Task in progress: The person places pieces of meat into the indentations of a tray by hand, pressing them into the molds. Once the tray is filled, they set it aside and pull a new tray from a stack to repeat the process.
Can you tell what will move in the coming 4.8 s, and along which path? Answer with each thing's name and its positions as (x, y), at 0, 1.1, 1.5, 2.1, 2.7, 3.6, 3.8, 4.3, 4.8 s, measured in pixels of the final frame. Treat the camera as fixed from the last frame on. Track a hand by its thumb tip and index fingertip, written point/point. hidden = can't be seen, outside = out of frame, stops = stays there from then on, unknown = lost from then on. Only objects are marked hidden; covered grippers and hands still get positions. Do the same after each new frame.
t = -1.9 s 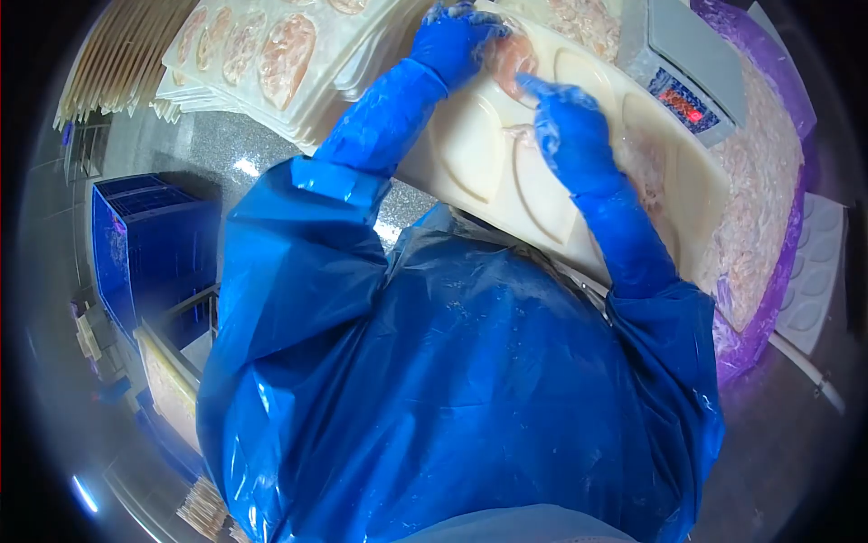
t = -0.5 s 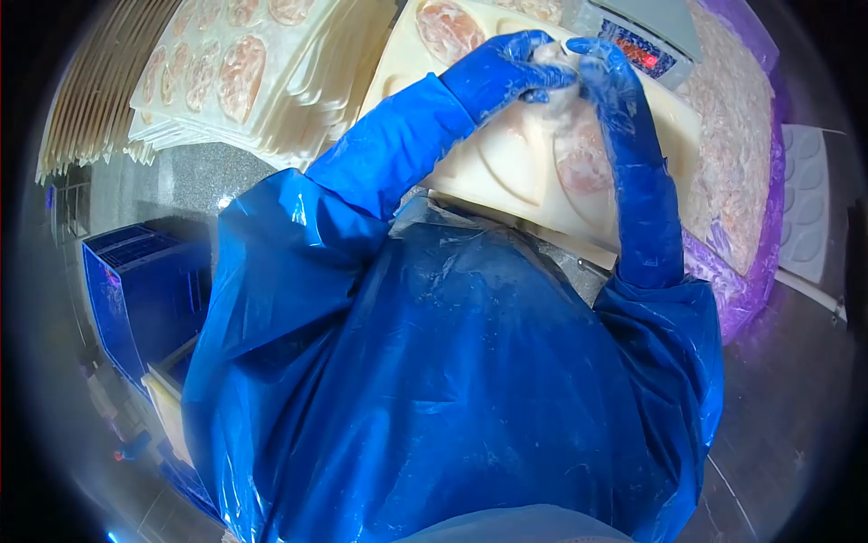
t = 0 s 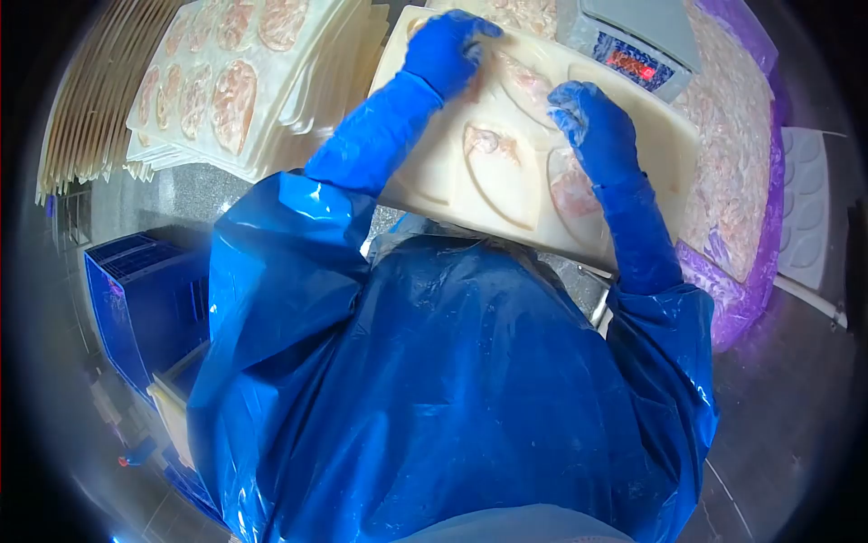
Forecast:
pink raw meat piece: (526, 87) (527, 90) (530, 80) (536, 70) (522, 63) stops
pink raw meat piece: hidden hidden hidden (596, 119) (610, 121) (676, 164) (660, 138) stops
thin raw meat strip: hidden hidden hidden hidden hidden hidden hidden (612, 160) (635, 129)
left hand: (467, 43)/(487, 33) (481, 78)/(505, 72) (486, 94)/(504, 85) (510, 81)/(525, 40) (601, 124)/(603, 100) (636, 139)/(659, 137) (647, 135)/(671, 127) (600, 160)/(611, 139) (610, 112)/(616, 98)
right hand: (558, 108)/(562, 85) (556, 70)/(557, 53) (560, 49)/(567, 43) (588, 31)/(576, 25) (606, 127)/(613, 114) (680, 169)/(691, 151) (672, 193)/(689, 165) (631, 178)/(642, 155) (660, 156)/(648, 140)

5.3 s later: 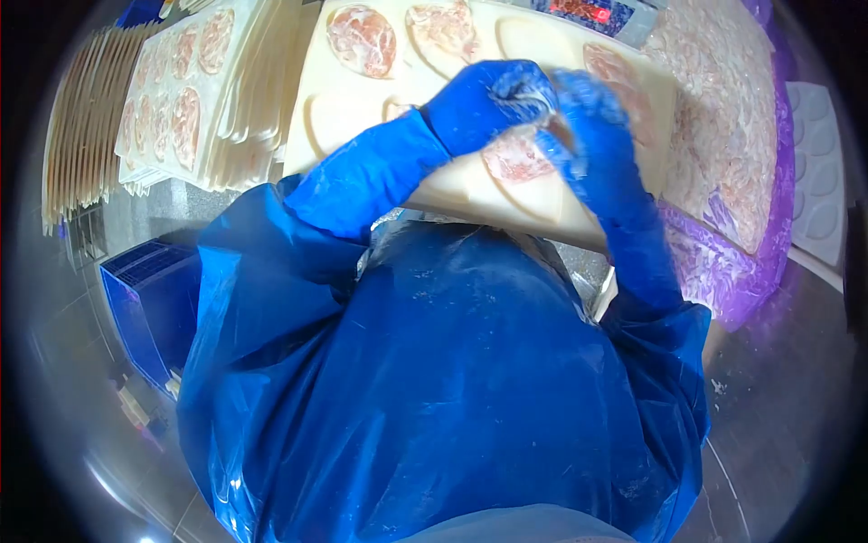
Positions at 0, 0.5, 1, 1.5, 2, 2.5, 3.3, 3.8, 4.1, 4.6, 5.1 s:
pink raw meat piece: (442, 29) (442, 29) (442, 29) (444, 30) (438, 32) (445, 33) (454, 45) stops
pink raw meat piece: (518, 155) (518, 155) (518, 155) (518, 155) (518, 155) (518, 155) (518, 155) (518, 155) (518, 155) (518, 155) (536, 155)
thin raw meat strip: (545, 109) (488, 139) (448, 68) (455, 71) (457, 71) (451, 69) hidden hidden hidden hidden hidden
left hand: (537, 114)/(551, 107) (460, 156)/(468, 144) (363, 113)/(382, 96) (423, 79)/(450, 62) (412, 88)/(440, 57) (429, 41)/outside (503, 99)/(511, 43) (449, 18)/outside (457, 55)/outside (459, 131)/(461, 68) (516, 148)/(519, 120)
right hand: (551, 134)/(555, 96) (516, 142)/(509, 123) (477, 79)/(449, 62) (488, 95)/(464, 76) (494, 100)/(473, 80) (477, 93)/(460, 51) (619, 134)/(640, 74) (644, 155)/(645, 117) (637, 151)/(638, 121) (556, 150)/(567, 128) (581, 166)/(585, 152)

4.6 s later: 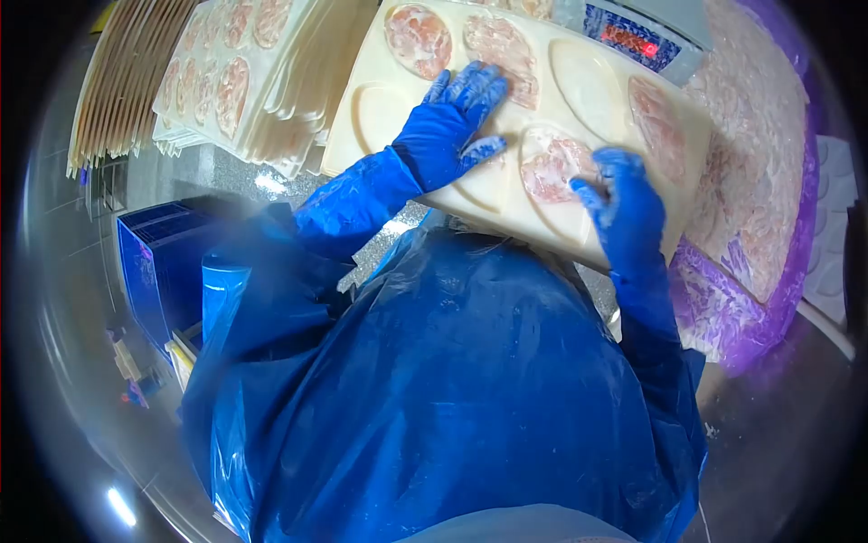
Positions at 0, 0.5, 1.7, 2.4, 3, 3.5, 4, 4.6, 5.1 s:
small raw meat scrap: (462, 136) (462, 136) (487, 188) hidden hidden hidden hidden hidden hidden
pink raw meat piece: hidden hidden hidden hidden hidden (724, 207) (629, 119) (592, 119) (590, 82)
left hand: (503, 144)/(514, 83) (555, 169)/(561, 142) (484, 188)/(500, 165) (549, 86)/(567, 38) (617, 144)/(649, 95) (720, 230)/(719, 204) (592, 104)/(601, 74) (583, 98)/(606, 64) (624, 158)/(656, 116)
right hand: (592, 176)/(606, 156) (614, 195)/(619, 182) (630, 241)/(622, 219) (705, 218)/(715, 206) (715, 208)/(723, 197) (732, 204)/(730, 189) (666, 91)/(664, 73) (588, 139)/(600, 94) (739, 204)/(748, 197)

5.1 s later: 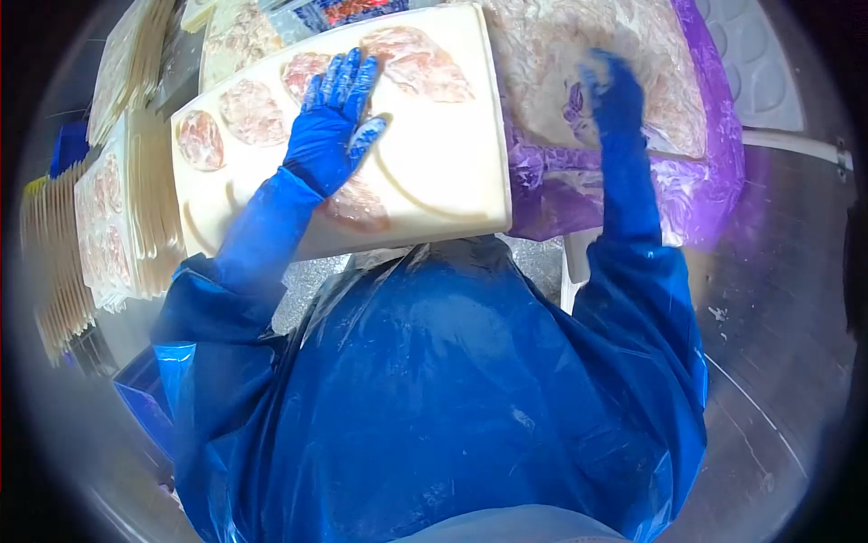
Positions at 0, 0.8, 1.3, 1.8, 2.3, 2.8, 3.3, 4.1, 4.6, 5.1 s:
pink raw meat piece: hidden hidden hidden (547, 46) (428, 168) (438, 180) (425, 168) stops
left hand: (384, 120)/(381, 60) (380, 118)/(383, 60) (376, 117)/(379, 60) (434, 98)/(424, 33) (362, 164)/(370, 125) (417, 184)/(438, 162) (380, 189)/(401, 157) (422, 194)/(424, 135) (347, 188)/(324, 131) (354, 198)/(337, 139)
right hand: (584, 70)/(591, 56) (570, 92)/(564, 75) (592, 60)/(595, 46) (615, 13)/(596, 4) (486, 194)/(482, 173) (439, 199)/(440, 183) (458, 238)/(446, 205) (436, 238)/(437, 187) (588, 136)/(589, 118) (619, 84)/(621, 72)

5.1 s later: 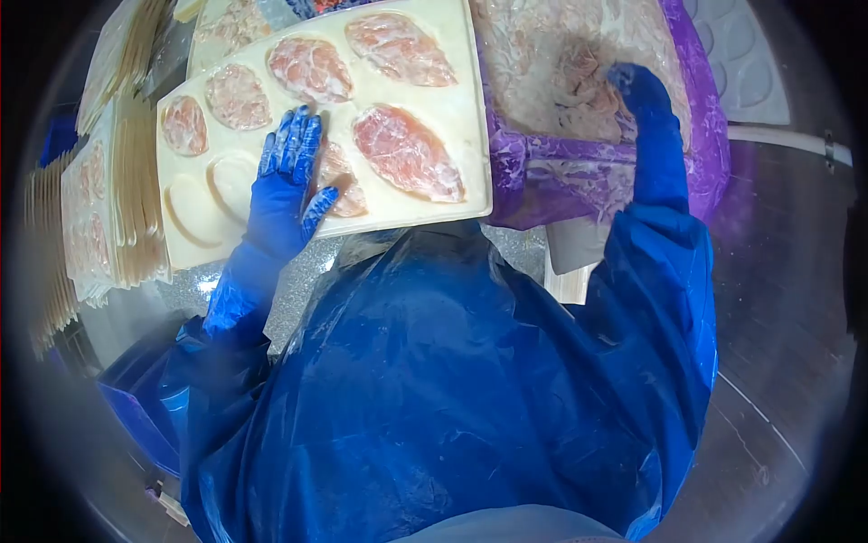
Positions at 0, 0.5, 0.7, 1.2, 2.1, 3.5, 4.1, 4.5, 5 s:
pink raw meat piece: hidden (593, 68) (527, 70) (200, 189) (235, 198) (223, 191) stops
pink raw meat piece: hidden hidden hidden hidden hidden (553, 38) (177, 229) (190, 221) (175, 221)
left hand: (334, 180)/(318, 119) (277, 172)/(262, 125) (168, 202)/(152, 169) (203, 200)/(200, 167) (244, 223)/(232, 179) (234, 208)/(235, 163) (157, 244)/(159, 223) (181, 232)/(179, 203) (200, 261)/(191, 234)
right hand: (603, 77)/(606, 65) (597, 53)/(596, 43) (542, 33)/(531, 15) (168, 194)/(172, 174) (275, 251)/(248, 229) (555, 12)/(542, 6) (200, 224)/(179, 228) (209, 221)/(193, 223) (216, 255)/(201, 245)

